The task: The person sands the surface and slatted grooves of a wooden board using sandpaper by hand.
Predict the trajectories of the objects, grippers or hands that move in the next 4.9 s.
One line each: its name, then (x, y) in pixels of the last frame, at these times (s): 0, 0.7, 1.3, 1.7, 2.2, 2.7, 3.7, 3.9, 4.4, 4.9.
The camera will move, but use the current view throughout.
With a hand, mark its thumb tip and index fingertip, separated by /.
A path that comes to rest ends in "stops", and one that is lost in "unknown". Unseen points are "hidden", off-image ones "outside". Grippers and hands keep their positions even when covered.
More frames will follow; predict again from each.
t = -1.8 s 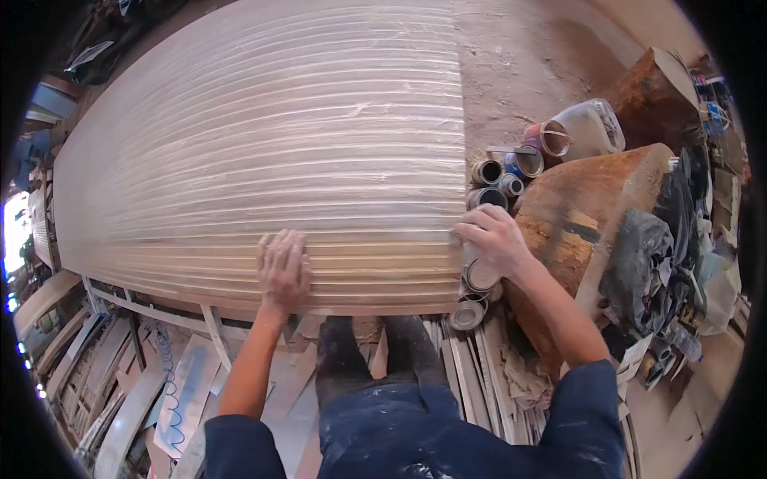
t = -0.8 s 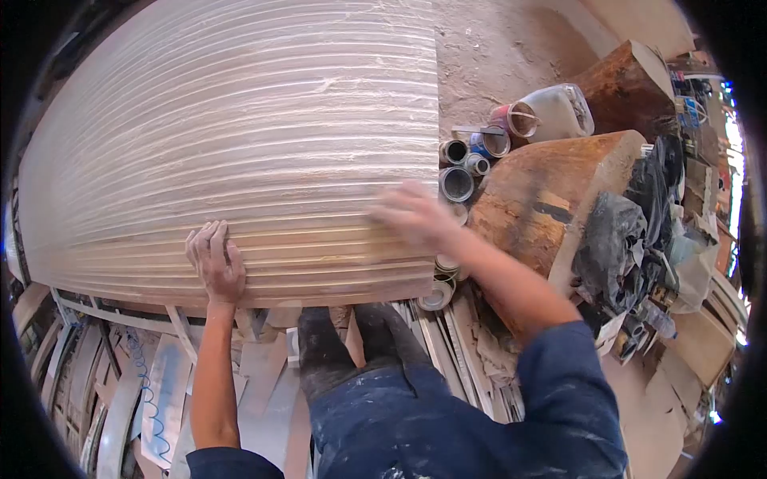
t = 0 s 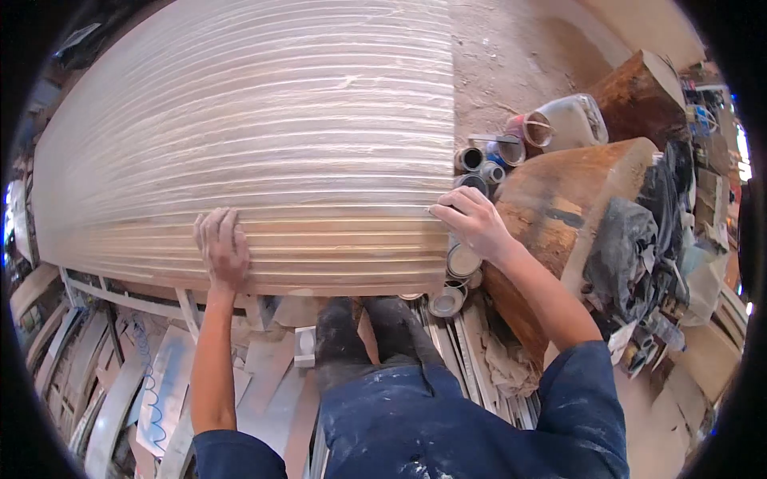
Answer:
small folded piece of sandpaper: (439, 210) (388, 204) (379, 205) (266, 209) (186, 216) (174, 219) (160, 218) (292, 208) (291, 206) (185, 208)
left hand: (236, 229)/(231, 210) (170, 227)/(154, 223) (170, 226)/(153, 223) (168, 228)/(151, 225) (169, 230)/(152, 227) (168, 231)/(151, 228) (170, 228)/(153, 224) stops
right hand: (449, 223)/(436, 211) (392, 218)/(379, 202) (375, 213)/(361, 203) (279, 222)/(254, 205) (196, 218)/(185, 216) (179, 217)/(172, 213) (174, 217)/(164, 212) (294, 219)/(284, 205) (297, 217)/(281, 206) (189, 220)/(187, 214)

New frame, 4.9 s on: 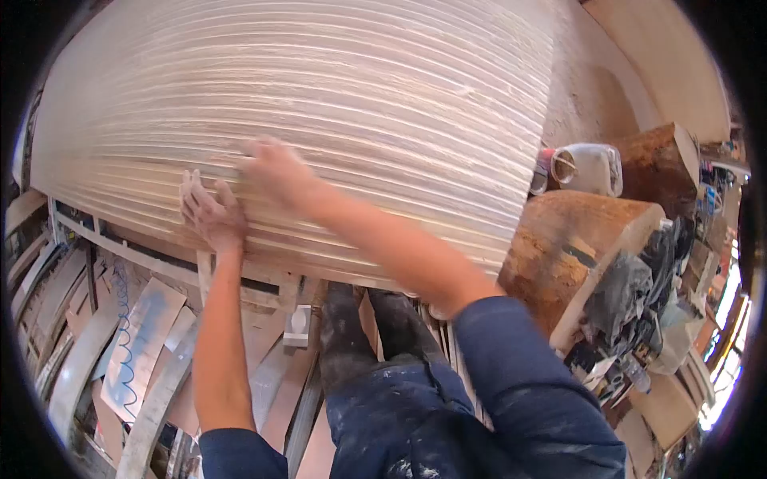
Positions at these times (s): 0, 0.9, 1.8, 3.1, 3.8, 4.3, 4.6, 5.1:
small folded piece of sandpaper: (246, 163) (550, 268) (397, 206) (235, 167) (266, 176) (406, 202) (577, 268) (536, 240)
left hand: (219, 179)/(195, 169) (533, 280)/(538, 246) unknown
right hand: (248, 178)/(246, 170) (549, 274)/(551, 258) (404, 218)/(388, 204) (247, 180)/(224, 166) (270, 193)/(254, 177) (414, 219)/(400, 200) (575, 280)/(575, 266) (535, 250)/(538, 237)

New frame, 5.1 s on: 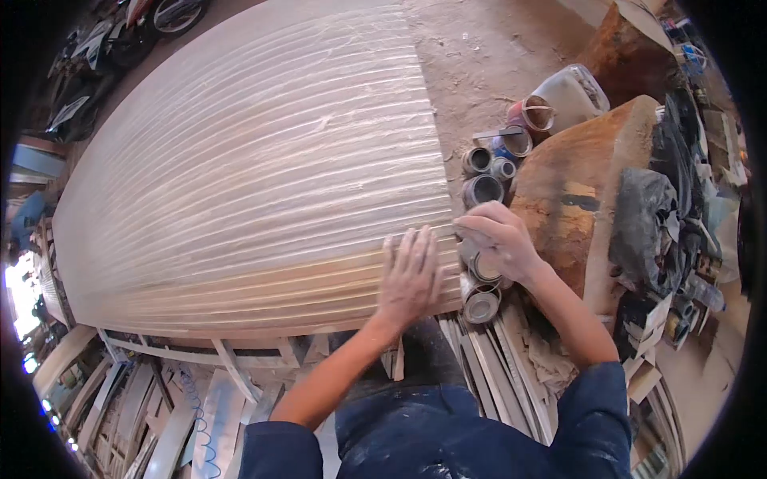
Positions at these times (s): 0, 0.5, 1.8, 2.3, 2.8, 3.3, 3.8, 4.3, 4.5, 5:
small folded piece of sandpaper: (463, 228) (334, 245) (328, 250) (311, 254) (188, 277) (159, 285) (167, 283) stops
left hand: (442, 269)/(434, 234) (176, 291)/(172, 278) (158, 295)/(155, 284) (161, 302)/(150, 292) (153, 302)/(143, 296) (151, 303)/(139, 300) (135, 294)/(126, 296) stops
right hand: (468, 238)/(462, 224) (339, 247)/(332, 244) (335, 257)/(322, 247) (322, 261)/(306, 254) (196, 277)/(190, 272) (169, 287)/(160, 282) (167, 282)/(161, 278) (165, 284)/(156, 283) (170, 283)/(159, 283) (171, 284)/(159, 283)

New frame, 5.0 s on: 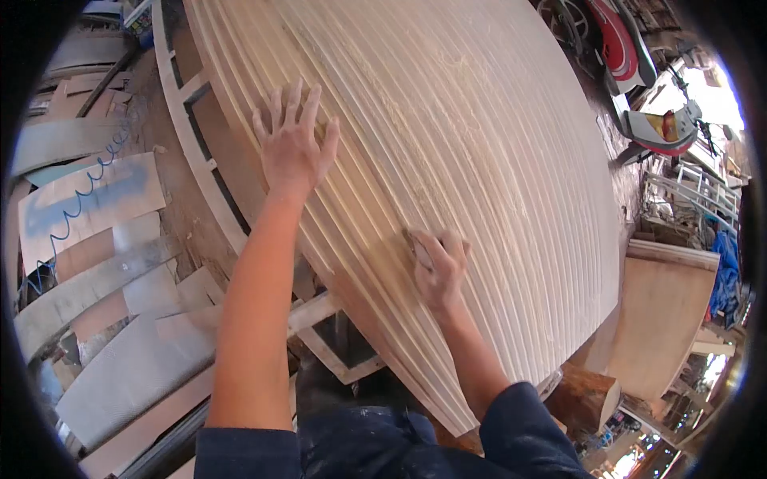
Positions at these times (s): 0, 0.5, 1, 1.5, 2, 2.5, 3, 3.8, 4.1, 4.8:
small folded piece of sandpaper: (411, 238) (407, 223) (444, 295) (436, 281) (419, 249) (342, 115) (485, 374) (426, 251) (319, 77) (475, 352)
right hand: (418, 250)/(413, 224) (415, 241)/(408, 216) (438, 290)/(433, 273) (435, 286)/(436, 265) (415, 265)/(417, 240) (351, 125)/(345, 118) (482, 383)/(487, 372) (423, 268)/(425, 249) (319, 93)/(320, 77) (470, 359)/(475, 352)

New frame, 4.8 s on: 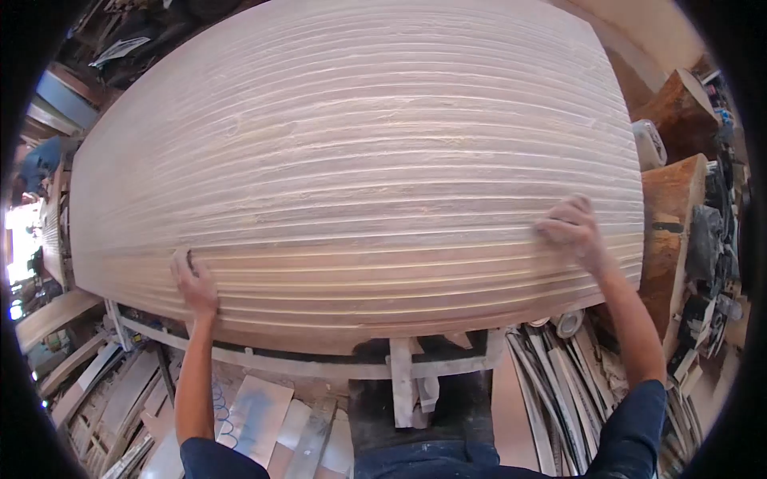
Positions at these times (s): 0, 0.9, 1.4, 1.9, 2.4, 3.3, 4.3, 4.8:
small folded piece of sandpaper: (543, 229) (134, 249) (192, 250) (294, 240) (310, 241) (615, 299) (271, 243) (236, 240)
left hand: (194, 260)/(186, 247) (134, 286)/(123, 277) (135, 263)/(124, 254) (141, 259)/(129, 251) (142, 250)/(131, 251) (338, 293)/(332, 245) (143, 261)/(136, 252) (145, 261)/(136, 251)
right hand: (548, 239)/(542, 229) (141, 258)/(134, 250) (196, 261)/(188, 248) (297, 260)/(283, 241) (317, 244)/(300, 238) (609, 293)/(611, 279) (280, 253)/(266, 242) (246, 252)/(230, 244)

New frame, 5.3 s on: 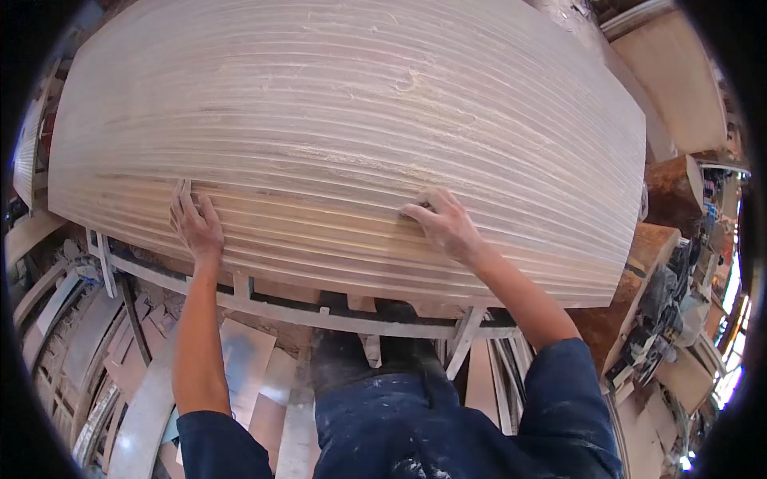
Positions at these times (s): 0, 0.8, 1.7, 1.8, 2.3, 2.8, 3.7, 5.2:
small folded piece of sandpaper: (413, 210) (439, 218) (426, 215) (414, 212) (411, 212) (302, 194) (374, 212) (494, 225)
left hand: (202, 195)/(187, 181) (202, 195)/(186, 179) (201, 195)/(185, 181) (201, 194)/(184, 179) (202, 195)/(186, 179) (204, 196)/(186, 180) (388, 218)/(389, 208) (491, 239)/(508, 230)
right hand: (420, 221)/(406, 210) (442, 233)/(427, 215) (430, 226)/(416, 211) (423, 226)/(408, 211) (422, 223)/(411, 211) (314, 212)/(300, 192) (392, 300)/(418, 272) (559, 274)/(577, 273)

